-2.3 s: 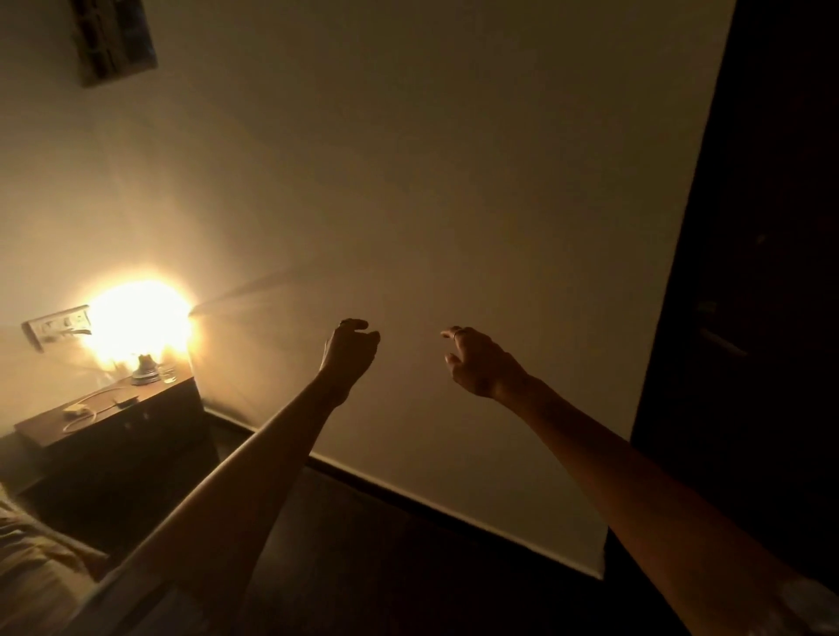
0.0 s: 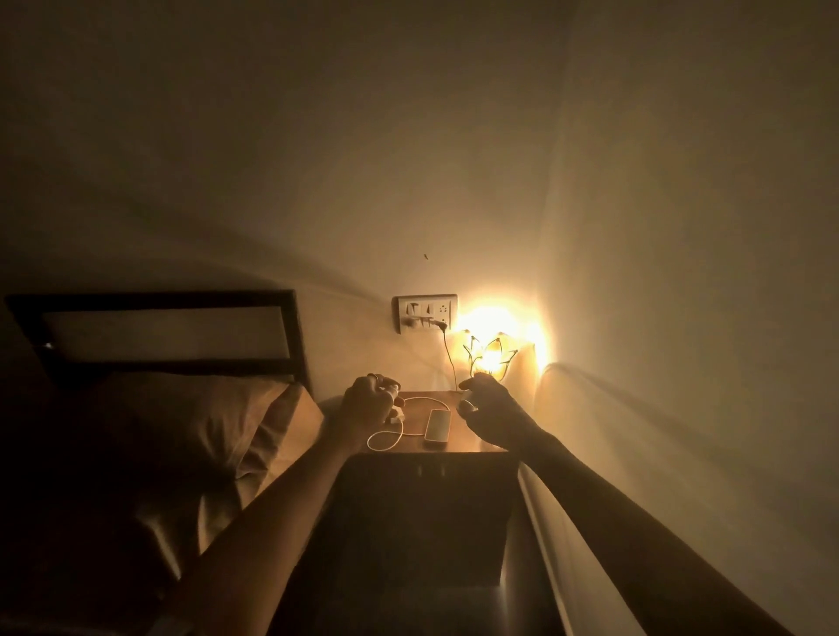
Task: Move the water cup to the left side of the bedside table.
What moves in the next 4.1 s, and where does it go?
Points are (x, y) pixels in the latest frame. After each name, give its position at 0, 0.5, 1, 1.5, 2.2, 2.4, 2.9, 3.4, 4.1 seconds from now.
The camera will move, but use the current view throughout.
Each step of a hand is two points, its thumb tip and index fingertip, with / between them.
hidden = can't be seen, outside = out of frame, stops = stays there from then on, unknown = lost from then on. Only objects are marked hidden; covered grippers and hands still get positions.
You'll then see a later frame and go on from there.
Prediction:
clear drinking glass: (495, 423) (495, 423) (495, 423) (495, 423) (490, 423) (478, 419) (404, 395) (368, 390) (364, 387)
left hand: (393, 382)/(395, 389) (379, 326)/(383, 330) (409, 334)/(411, 339) (416, 378)/(413, 381) (412, 402)/(410, 405) (404, 401)/(402, 404) (370, 399)/(368, 401) (355, 395)/(351, 392) (357, 398)/(351, 397)
right hand: (455, 407)/(455, 391) (420, 346)/(421, 340) (432, 346)/(433, 343) (455, 386)/(459, 387) (479, 418)/(491, 409) (468, 417)/(477, 405) (397, 395)/(402, 380) (361, 393)/(367, 378) (357, 394)/(363, 374)

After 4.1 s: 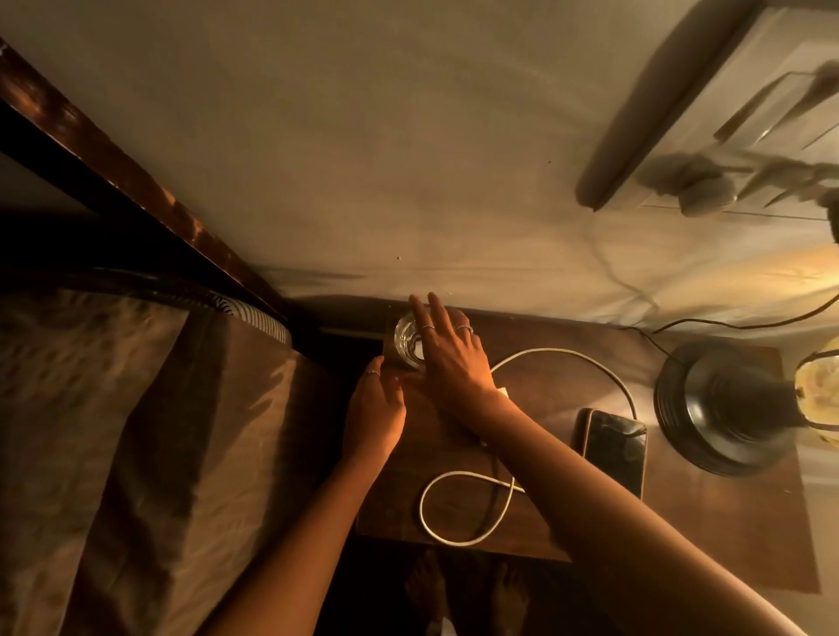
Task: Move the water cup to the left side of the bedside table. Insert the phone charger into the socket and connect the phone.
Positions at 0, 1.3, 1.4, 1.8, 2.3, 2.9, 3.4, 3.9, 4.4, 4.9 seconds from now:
white charger adapter: hidden (561, 402) (589, 397) (827, 286) outside outside outside outside outside outside
white charging cable: (472, 475) (519, 486) (545, 510) (693, 587) (693, 506) (746, 503) (740, 482) (790, 550) (645, 500) (645, 500)
left hand: (394, 374)/(376, 351) (457, 444)/(452, 428) (470, 434)/(463, 418) (505, 410)/(495, 396) (546, 372)/(538, 360) (550, 367)/(542, 356) (534, 364)/(527, 355) (552, 390)/(546, 383) (531, 445)/(526, 434) (512, 466)/(510, 456)
right hand: (397, 376)/(415, 295) (547, 430)/(586, 383) (575, 431)/(618, 376) outside outside outside outside outside (659, 497)/(691, 471) (574, 498)/(636, 461)

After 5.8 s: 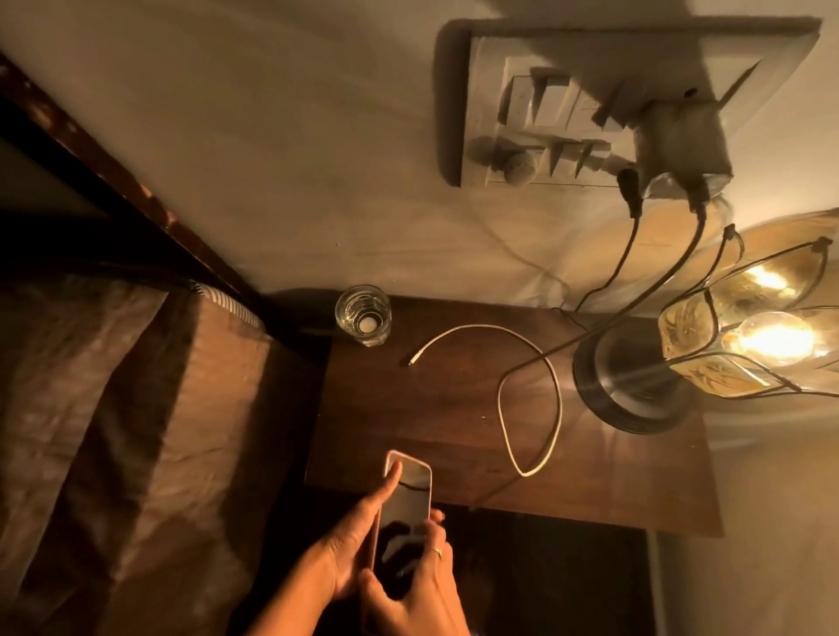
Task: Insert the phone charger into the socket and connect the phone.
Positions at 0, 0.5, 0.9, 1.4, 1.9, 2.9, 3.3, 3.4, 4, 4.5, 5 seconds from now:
white charging cable: (505, 426) (505, 426) (509, 387) (524, 408) (472, 432) (504, 487) (484, 603) (472, 585) (461, 515) (463, 502) (486, 422)
smartphone in a pink case: (400, 525) (373, 459) (367, 450) (352, 417) (365, 367) (419, 366) (418, 393) (425, 409) (430, 403) (430, 396) (430, 393)
left hand: (402, 460)/(436, 518) (334, 384)/(389, 412) (312, 382)/(377, 396) (280, 367)/(360, 359) (286, 341)/(366, 313) (356, 314)/(437, 316) (370, 334)/(445, 347) (376, 347)/(449, 365) (403, 398)/(408, 393) (405, 394)/(406, 390) (404, 388)/(405, 389)
right hand: (353, 574)/(411, 514) (418, 386)/(410, 356) (419, 367)/(412, 355) (433, 380)/(433, 374) (429, 462)/(402, 472) (461, 452)/(437, 469) (457, 480)/(446, 460) (461, 489)/(439, 460) (450, 443)/(435, 427) (456, 437)/(445, 424) (447, 453)/(437, 426)

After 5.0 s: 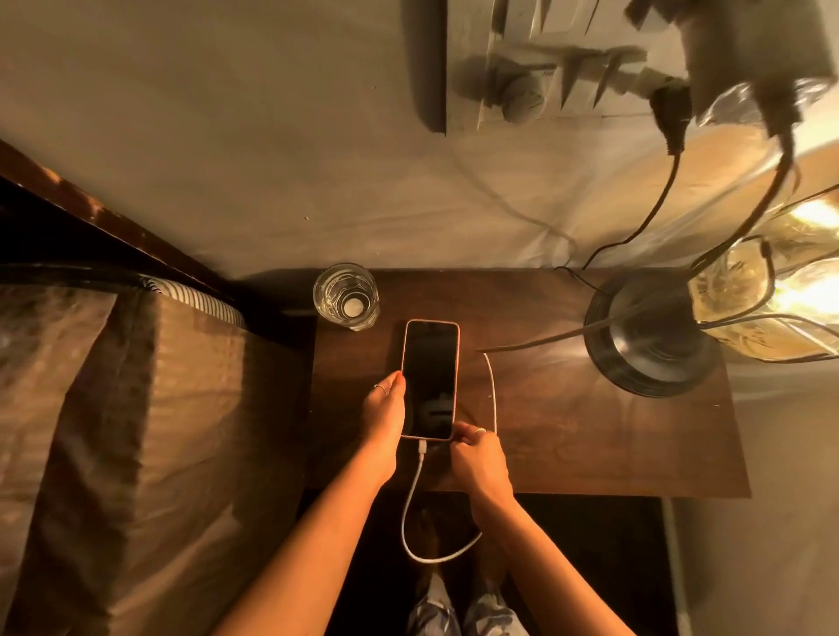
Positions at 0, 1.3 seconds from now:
white charging cable: (494, 413) (579, 475)
smartphone in a pink case: (429, 379) (439, 395)
left hand: (400, 376)/(401, 375) (349, 207)/(377, 238)
right hand: (453, 447)/(440, 418) (644, 17)/outside

